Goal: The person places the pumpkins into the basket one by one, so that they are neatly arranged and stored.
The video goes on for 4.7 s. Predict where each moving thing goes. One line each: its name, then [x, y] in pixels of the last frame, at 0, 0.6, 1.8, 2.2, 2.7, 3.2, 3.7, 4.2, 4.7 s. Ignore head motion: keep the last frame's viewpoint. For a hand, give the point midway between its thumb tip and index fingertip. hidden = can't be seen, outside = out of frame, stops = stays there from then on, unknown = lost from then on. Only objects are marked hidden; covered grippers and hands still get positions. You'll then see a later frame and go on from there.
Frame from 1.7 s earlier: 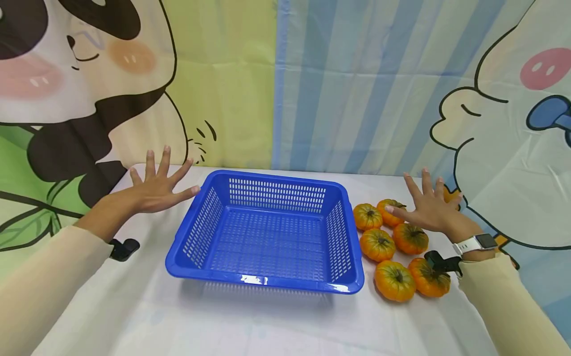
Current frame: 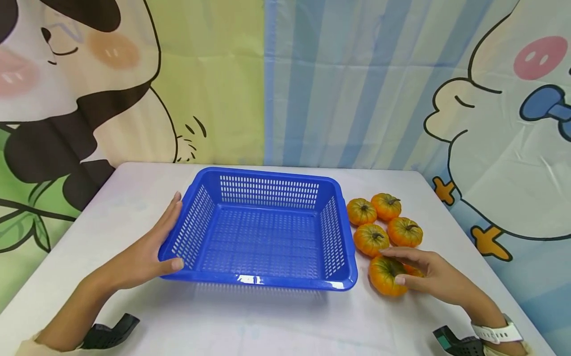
small orange pumpkin: [387, 276] [383, 280] [383, 277] [388, 263] [386, 243] [370, 236] [354, 223] [336, 206] [313, 180]
right hand: [385, 267] [383, 270] [382, 271] [387, 256] [386, 237] [373, 228] [355, 216] [337, 199] [313, 172]

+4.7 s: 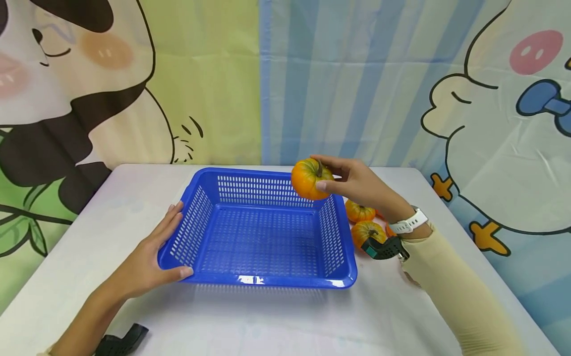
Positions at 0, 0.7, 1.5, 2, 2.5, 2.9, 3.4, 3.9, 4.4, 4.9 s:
small orange pumpkin: [311, 179] [278, 170] [231, 183] [221, 192] [226, 202] [224, 210] [224, 215] stops
right hand: [310, 170] [275, 161] [225, 177] [212, 185] [217, 197] [215, 206] [216, 211] [221, 208] [223, 204] [227, 172]

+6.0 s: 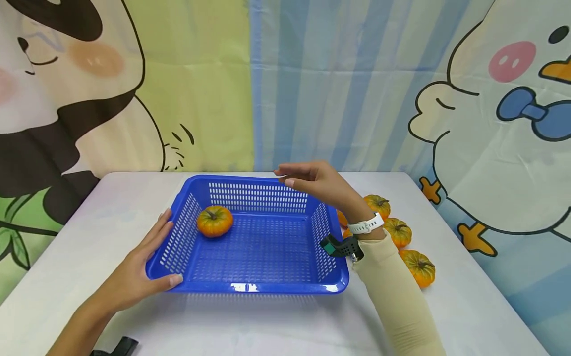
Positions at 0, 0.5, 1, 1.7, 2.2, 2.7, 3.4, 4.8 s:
small orange pumpkin: [349, 236] [349, 236] [349, 236] [349, 236] [349, 236] [349, 236] [358, 245] [357, 234]
right hand: [280, 176] [316, 183] [345, 201] [369, 213] [371, 218] [366, 222] [362, 232] [366, 222]

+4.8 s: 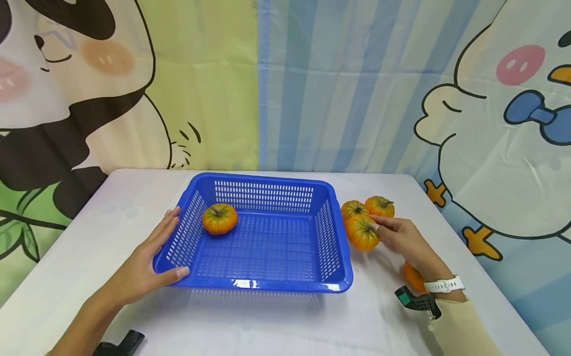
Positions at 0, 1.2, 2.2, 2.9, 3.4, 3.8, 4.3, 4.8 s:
small orange pumpkin: [362, 232] [358, 213] [331, 198] [309, 188] [293, 184] [279, 184] [266, 189] [255, 193]
right hand: [370, 223] [367, 204] [340, 188] [316, 177] [300, 173] [284, 172] [268, 177] [256, 181]

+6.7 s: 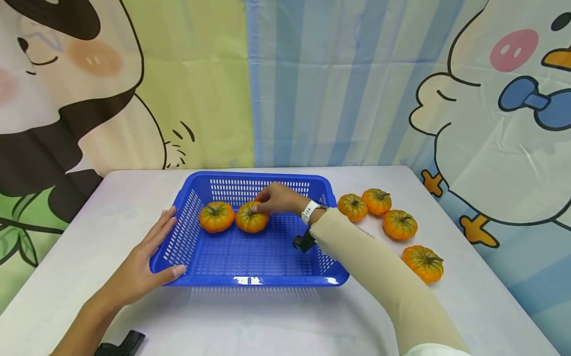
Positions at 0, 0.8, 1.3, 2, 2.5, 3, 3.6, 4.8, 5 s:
right hand: [250, 208] [254, 202] [258, 195] [269, 190] [285, 170] [309, 167] [328, 169] [356, 185] [355, 188]

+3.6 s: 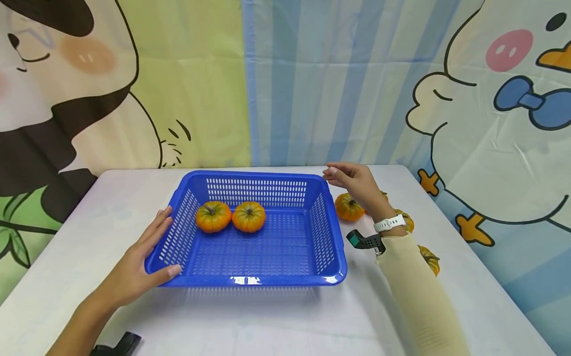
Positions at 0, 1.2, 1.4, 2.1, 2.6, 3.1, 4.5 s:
small orange pumpkin: [350, 207] [350, 207] [350, 207] [344, 208] [340, 210] [339, 212] [343, 189]
right hand: [326, 168] [353, 184] [352, 187] [346, 195] [341, 201] [340, 202] [356, 182]

